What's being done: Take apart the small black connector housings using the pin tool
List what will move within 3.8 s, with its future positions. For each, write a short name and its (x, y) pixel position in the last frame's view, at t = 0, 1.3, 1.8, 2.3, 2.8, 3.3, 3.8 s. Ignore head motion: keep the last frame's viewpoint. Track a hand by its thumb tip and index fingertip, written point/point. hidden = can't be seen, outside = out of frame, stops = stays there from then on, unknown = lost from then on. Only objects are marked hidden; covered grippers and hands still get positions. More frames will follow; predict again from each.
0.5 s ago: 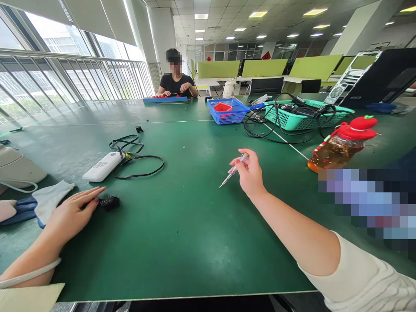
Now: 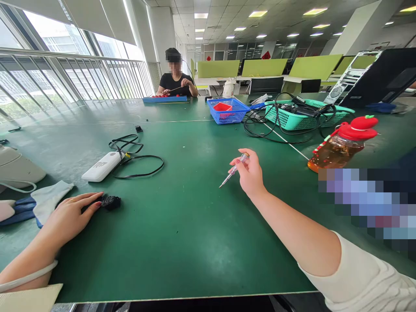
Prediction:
left hand: (100, 202)/(102, 194) (114, 207)/(122, 193) (114, 204)/(117, 189) (116, 206)/(117, 193) (112, 204)/(116, 190) (112, 205)/(115, 193) (109, 203)/(112, 191)

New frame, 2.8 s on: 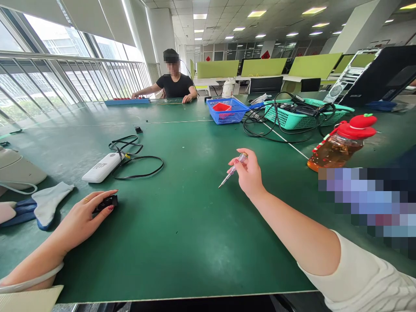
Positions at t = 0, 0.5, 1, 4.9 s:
small black connector housing: (108, 203) (107, 205) (107, 202) (221, 179)

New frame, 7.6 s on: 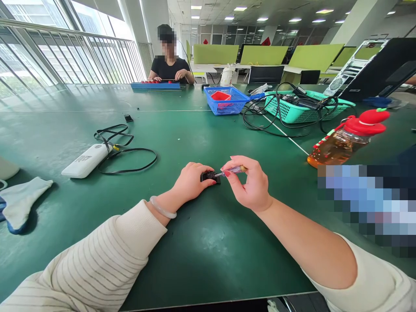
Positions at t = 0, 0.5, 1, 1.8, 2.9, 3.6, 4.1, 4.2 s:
right hand: (228, 172)/(229, 165) (226, 174)/(226, 170) (222, 178)/(219, 175) (227, 172)/(226, 170) (228, 172)/(229, 171) (229, 171)/(230, 169) stops

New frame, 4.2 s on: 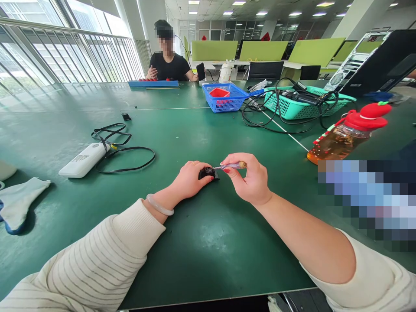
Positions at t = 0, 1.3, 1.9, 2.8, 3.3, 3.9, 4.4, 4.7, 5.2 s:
clear-handled pin tool: (231, 166) (232, 164) (229, 172) (233, 160) (234, 158) (229, 161) (231, 164) (228, 168) (225, 174)
right hand: (226, 166)/(228, 164) (230, 164)/(231, 163) (225, 173)/(225, 172) (227, 159)/(233, 156) (229, 155)/(237, 154) (223, 161)/(227, 160) (225, 161)/(229, 162) (221, 167)/(226, 166) (215, 176)/(220, 173)

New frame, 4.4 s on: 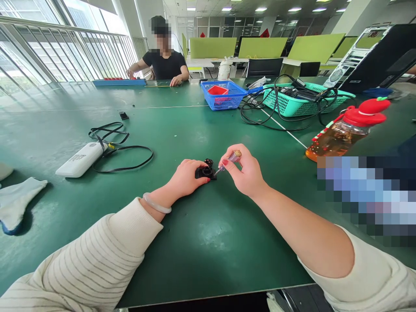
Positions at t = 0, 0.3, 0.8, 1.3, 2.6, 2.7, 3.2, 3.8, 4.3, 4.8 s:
clear-handled pin tool: (228, 162) (225, 166) (222, 172) (234, 159) (234, 152) (234, 152) (231, 155) stops
left hand: (209, 180)/(208, 168) (210, 181)/(208, 169) (209, 179)/(208, 169) (210, 181)/(208, 169) (190, 166)/(199, 161) (191, 166)/(199, 164) (210, 173)/(210, 162) (212, 174)/(212, 162) (212, 178)/(208, 170) (212, 177)/(213, 161)
right hand: (222, 159)/(226, 160) (218, 165)/(223, 164) (212, 174)/(217, 171) (230, 156)/(235, 154) (233, 147)/(238, 147) (233, 147)/(238, 148) (227, 151)/(232, 151) (225, 155)/(228, 155) stops

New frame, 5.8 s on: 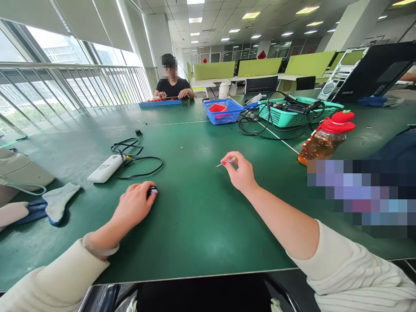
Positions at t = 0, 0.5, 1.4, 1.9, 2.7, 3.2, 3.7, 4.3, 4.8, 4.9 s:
small black connector housing: (152, 191) (121, 201) (118, 205) (119, 206) (117, 206) (117, 204) (122, 203) (210, 172) stops
flat black connector cover: hidden (120, 186) (109, 195) (109, 195) (100, 194) (113, 203) (119, 203) hidden hidden hidden
left hand: (155, 192)/(156, 187) (122, 186)/(125, 178) (107, 203)/(118, 197) (111, 204)/(121, 200) (99, 199)/(101, 191) (112, 207)/(119, 193) (125, 203)/(127, 195) (212, 175)/(213, 167) (211, 180)/(209, 170) (211, 180)/(209, 170)

